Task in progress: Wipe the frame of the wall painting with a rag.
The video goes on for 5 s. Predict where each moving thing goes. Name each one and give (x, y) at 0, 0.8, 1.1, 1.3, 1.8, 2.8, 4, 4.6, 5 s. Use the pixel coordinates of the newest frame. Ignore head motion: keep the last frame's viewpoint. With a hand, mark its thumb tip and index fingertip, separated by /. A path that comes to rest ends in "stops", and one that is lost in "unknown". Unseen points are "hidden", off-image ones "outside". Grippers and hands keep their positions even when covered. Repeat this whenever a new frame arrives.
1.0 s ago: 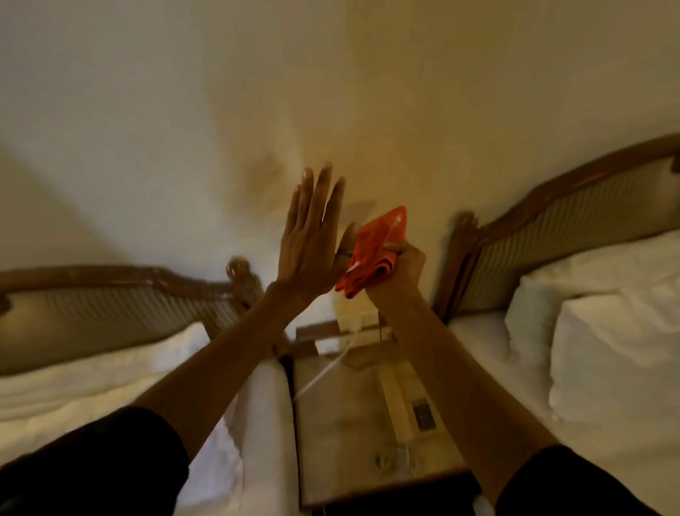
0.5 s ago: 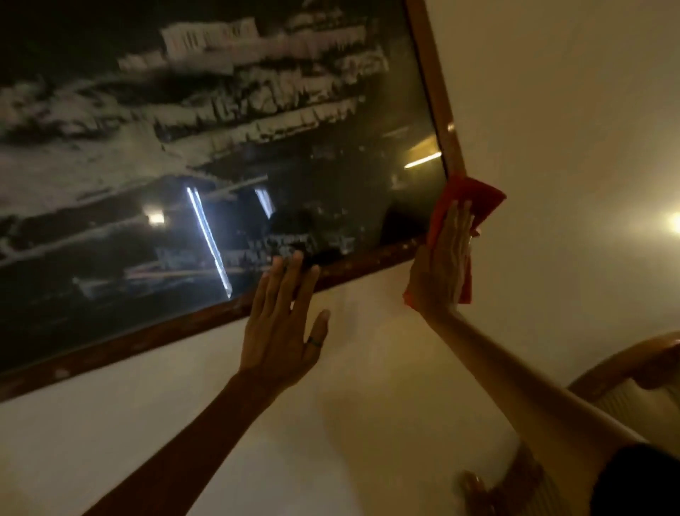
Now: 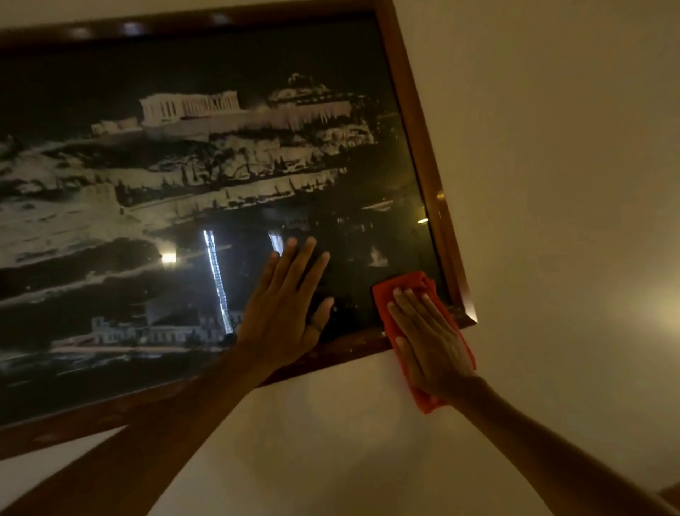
red rag: (422, 338) (439, 329) (434, 313) (439, 303) (426, 337) (216, 395) outside outside outside
left hand: (328, 291)/(318, 246) (348, 261)/(330, 218) (346, 261)/(330, 219) (346, 260)/(329, 218) (315, 274)/(299, 231) (112, 323)/(93, 278) outside outside outside
right hand: (400, 332)/(397, 296) (416, 336)/(415, 299) (421, 322)/(413, 285) (428, 309)/(427, 275) (392, 328)/(409, 309) (166, 414)/(188, 355) outside outside outside

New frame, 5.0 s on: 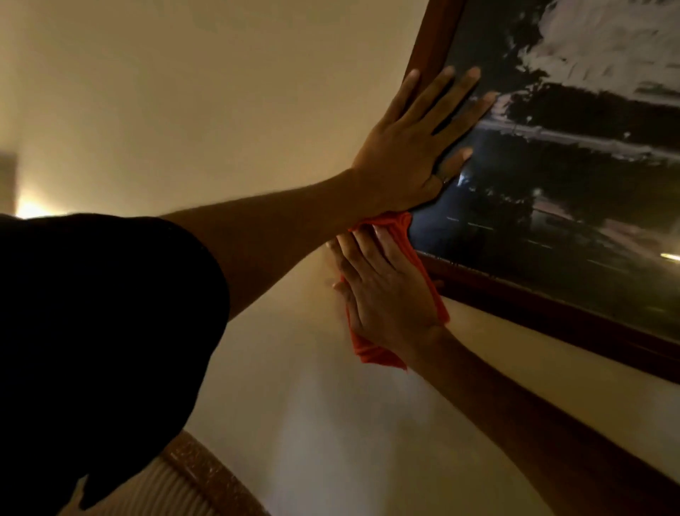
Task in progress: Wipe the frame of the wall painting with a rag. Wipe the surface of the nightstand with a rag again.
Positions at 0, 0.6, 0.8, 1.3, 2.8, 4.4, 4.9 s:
red rag: (391, 289) (429, 308) (472, 327) (414, 308) outside outside outside
left hand: (462, 146)/(470, 96) (462, 145)/(474, 94) (458, 146)/(471, 95) (456, 148)/(467, 98) outside outside unknown
right hand: (340, 278)/(340, 231) (396, 295)/(413, 248) (434, 311)/(454, 263) (363, 287)/(395, 240) outside outside unknown

